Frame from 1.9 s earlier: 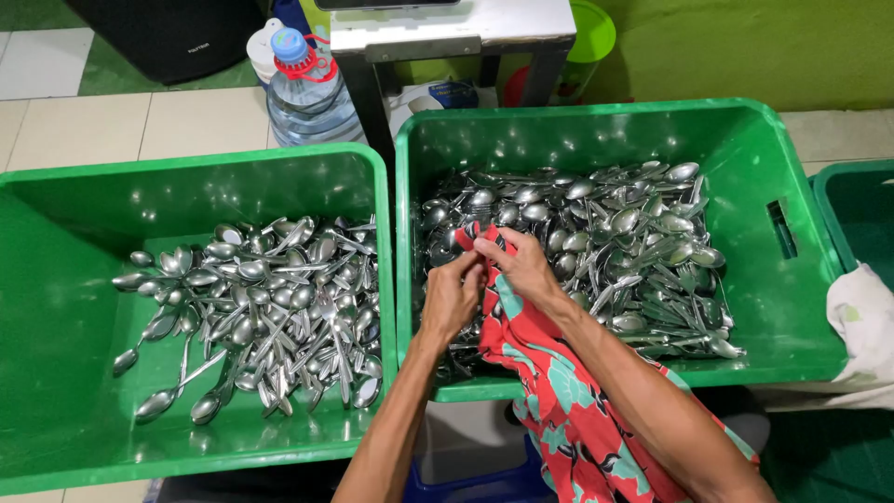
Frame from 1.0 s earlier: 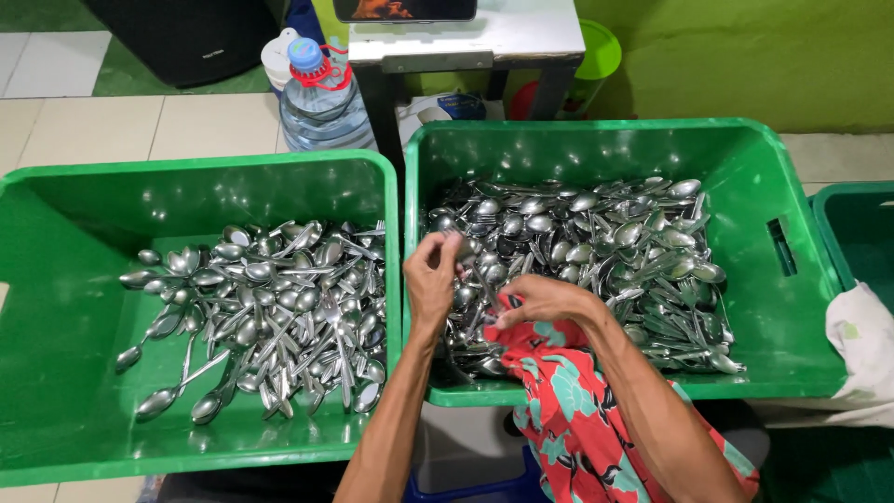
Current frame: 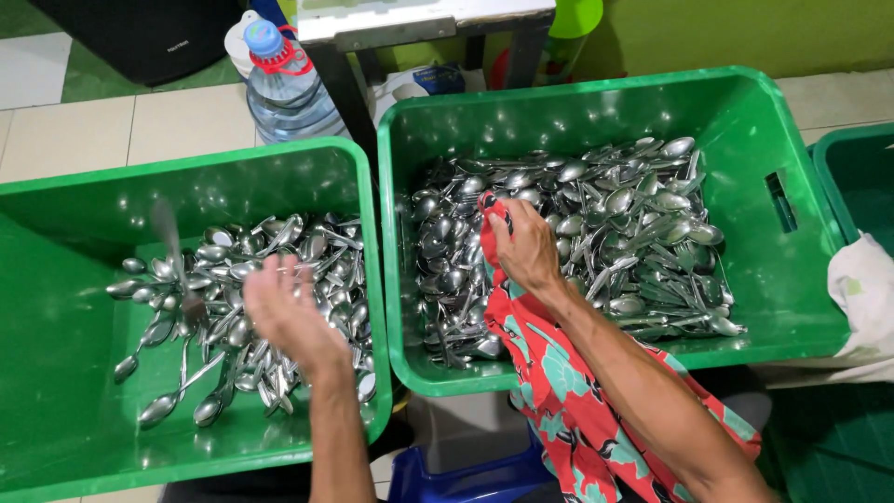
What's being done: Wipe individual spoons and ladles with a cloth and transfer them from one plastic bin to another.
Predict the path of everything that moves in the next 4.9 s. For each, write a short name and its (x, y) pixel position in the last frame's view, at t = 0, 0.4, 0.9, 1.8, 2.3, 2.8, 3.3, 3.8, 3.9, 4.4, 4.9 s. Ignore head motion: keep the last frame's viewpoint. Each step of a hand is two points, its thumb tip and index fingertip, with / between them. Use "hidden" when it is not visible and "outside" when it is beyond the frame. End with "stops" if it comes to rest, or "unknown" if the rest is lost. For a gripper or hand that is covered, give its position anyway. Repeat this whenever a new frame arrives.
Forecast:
small bunch of steel spoons: hidden hidden hidden (442, 230) (447, 243) (463, 242) (465, 252) (474, 194) (466, 202) (461, 204) (477, 240)
left hand: (254, 273)/(248, 272) (476, 268)/(473, 266) (477, 269)/(476, 264) (423, 238)/(424, 239) (437, 242)/(443, 256) (440, 241)/(444, 250) (443, 233)/(446, 247) (508, 285)/(497, 272) (503, 287)/(495, 279) (489, 262)/(468, 239) (445, 250)/(466, 258)
right hand: (490, 219)/(492, 208) (512, 202)/(510, 199) (531, 191)/(527, 185) (528, 194)/(526, 186) (459, 248)/(455, 227) (525, 204)/(521, 196) (492, 267)/(482, 263) (490, 234)/(481, 228) (484, 239)/(475, 233) (482, 238)/(473, 233) (498, 229)/(497, 215)

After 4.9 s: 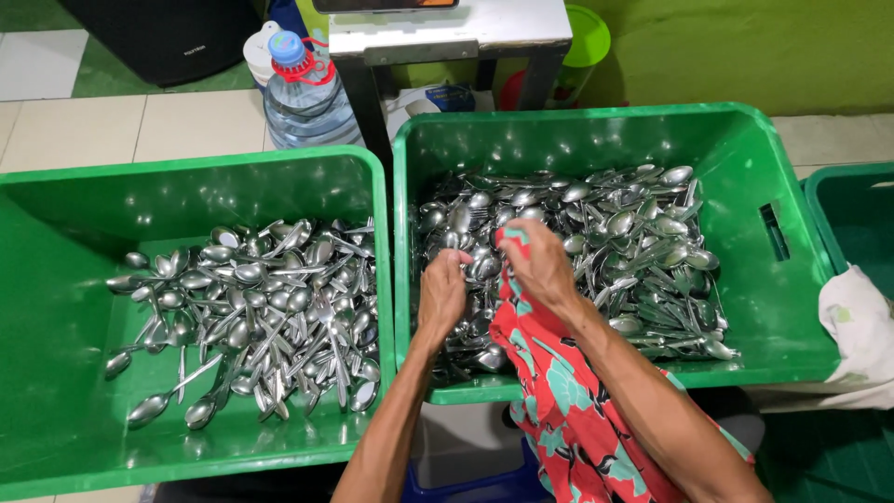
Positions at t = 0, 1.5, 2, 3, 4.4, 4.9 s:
red floral cloth: (563, 384) (557, 385) (567, 402) (568, 408) (570, 348) (569, 356)
small bunch of steel spoons: (482, 251) (480, 238) (473, 264) (449, 248) hidden hidden
left hand: (451, 259)/(470, 268) (476, 270)/(475, 242) (462, 245)/(466, 244) (422, 232)/(440, 227) (472, 239)/(476, 235) (477, 259)/(472, 257)
right hand: (502, 242)/(502, 229) (494, 230)/(490, 226) (481, 271)/(474, 273) (472, 271)/(461, 257) (542, 221)/(542, 198) (572, 202)/(573, 213)

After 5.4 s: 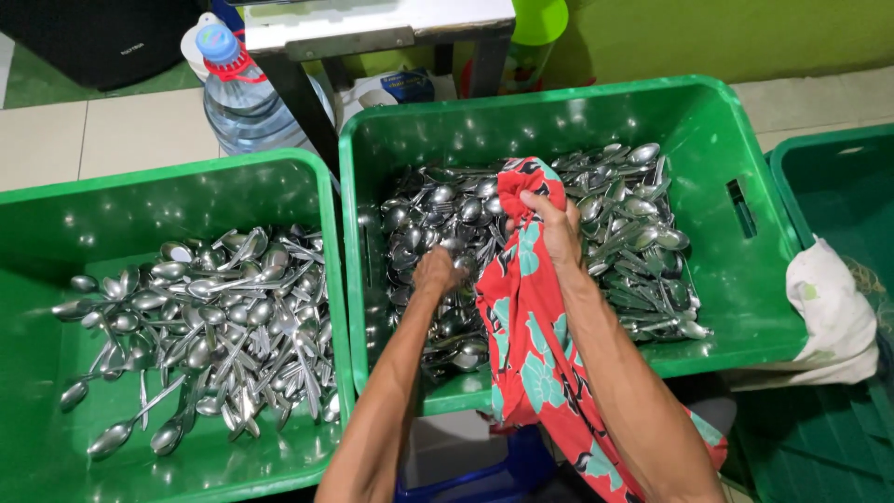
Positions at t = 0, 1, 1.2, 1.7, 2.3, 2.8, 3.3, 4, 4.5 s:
red floral cloth: (542, 342) (538, 368) (543, 372) (540, 381) (545, 374) (540, 369) (538, 384) (537, 380) (539, 370)
small bunch of steel spoons: (454, 254) (426, 246) (427, 252) (435, 262) (442, 249) (477, 194) (439, 223) (445, 247) (461, 251)
left hand: (472, 275)/(449, 262) (424, 254)/(431, 254) (422, 252)/(431, 255) (422, 285)/(433, 271) (420, 260)/(430, 256) (486, 314)/(481, 312) (445, 256)/(451, 245) (428, 264)/(451, 273) (435, 270)/(462, 284)
right hand: (525, 194)/(513, 202) (457, 237)/(443, 214) (480, 218)/(464, 212) (455, 273)/(440, 259) (479, 254)/(470, 244) (452, 231)/(459, 217) (441, 271)/(432, 264) (460, 239)/(455, 216) (490, 213)/(483, 207)

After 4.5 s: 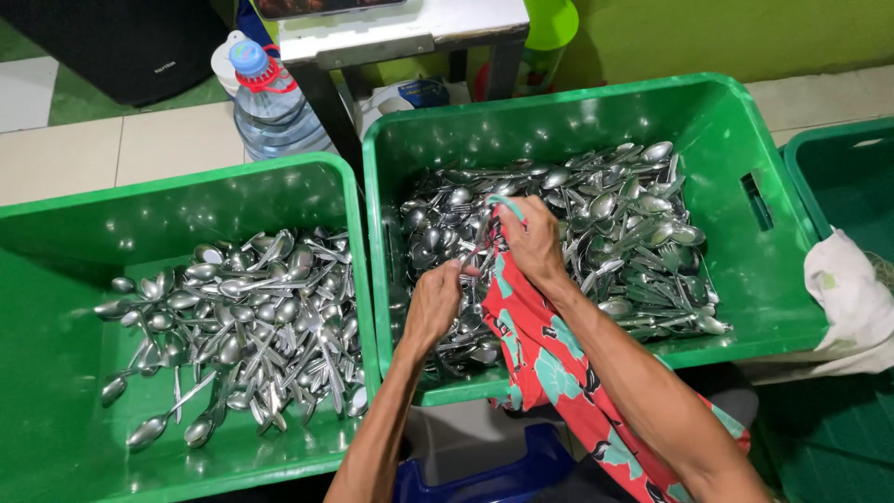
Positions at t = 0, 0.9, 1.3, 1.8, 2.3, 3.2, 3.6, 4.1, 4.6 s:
red floral cloth: (556, 363) (547, 355) (555, 375) (564, 387) (557, 389) (565, 397) (559, 390) (556, 373) (555, 346)
small bunch of steel spoons: (478, 249) (478, 239) (465, 236) (433, 295) (421, 268) (417, 270) (430, 247) (467, 254) (254, 288)
left hand: (453, 267)/(479, 280) (465, 267)/(482, 277) (472, 266)/(459, 267) (407, 241)/(417, 219) (404, 233)/(428, 224) (392, 226)/(397, 214) (429, 249)/(444, 244) (466, 259)/(467, 267) (398, 230)/(335, 232)
right hand: (505, 212)/(498, 206) (512, 197)/(500, 201) (457, 246)/(469, 261) (464, 328)/(483, 332) (439, 294)/(420, 283) (441, 339)/(447, 340) (466, 259)/(464, 269) (492, 220)/(487, 219) (522, 218)/(527, 212)

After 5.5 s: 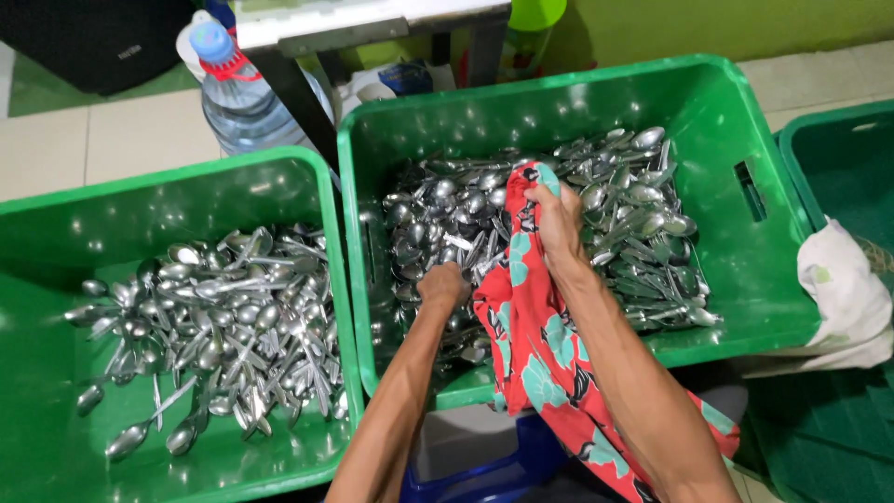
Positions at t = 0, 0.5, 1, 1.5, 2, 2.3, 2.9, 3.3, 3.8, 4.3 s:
red floral cloth: (545, 342) (545, 347) (539, 367) (541, 361) (546, 370) (542, 354) (544, 377) (538, 357) stops
small bunch of steel spoons: hidden (417, 219) (432, 227) (431, 228) (438, 240) (475, 165) (414, 215) (442, 223) (456, 232) (458, 237)
left hand: (458, 277)/(454, 285) (413, 220)/(408, 227) (414, 228)/(419, 247) (427, 239)/(424, 245) (410, 224)/(407, 228) (501, 287)/(480, 270) (440, 239)/(463, 244) (432, 247)/(454, 254) (434, 258)/(462, 270) (445, 258)/(457, 267)
right hand: (526, 194)/(529, 203) (496, 197)/(499, 184) (455, 224)/(448, 206) (461, 232)/(449, 220) (467, 267)/(475, 271) (464, 214)/(473, 233) (428, 272)/(416, 252) (483, 215)/(481, 207) (491, 196)/(488, 195) (488, 203)/(485, 199)

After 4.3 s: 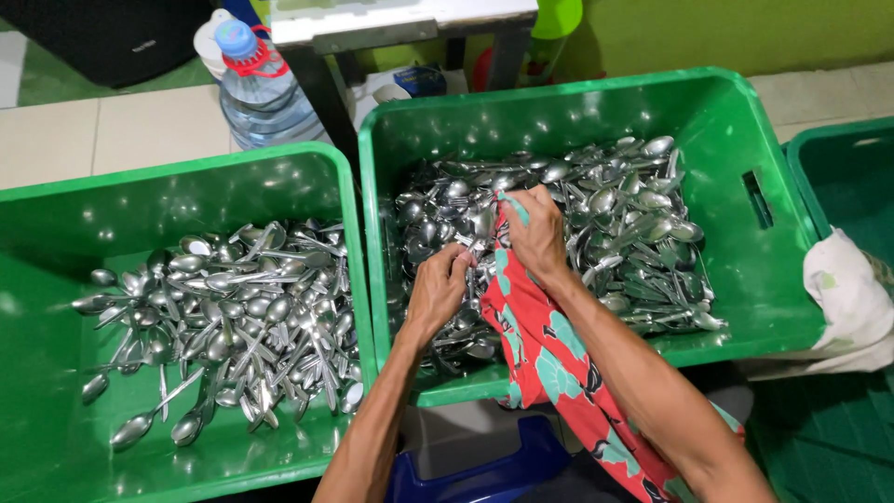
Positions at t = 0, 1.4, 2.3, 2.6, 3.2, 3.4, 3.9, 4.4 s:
red floral cloth: (556, 356) (555, 371) (568, 386) (558, 374) (566, 388) (564, 390) (576, 403) (558, 407)
small bunch of steel spoons: (478, 238) (462, 211) (438, 277) (457, 270) (435, 288) (376, 283) hidden hidden
left hand: (465, 258)/(476, 267) (450, 239)/(460, 240) (409, 214)/(421, 199) (428, 220)/(451, 213) (398, 214)/(427, 222) (316, 191)/(340, 197) (442, 247)/(439, 229) (511, 221)/(505, 231)
right hand: (508, 206)/(504, 202) (468, 233)/(471, 231) (456, 326)/(477, 332) (454, 236)/(452, 234) (435, 288)/(455, 309) (433, 326)/(440, 333) (457, 351)/(459, 343) (478, 358)/(484, 356)

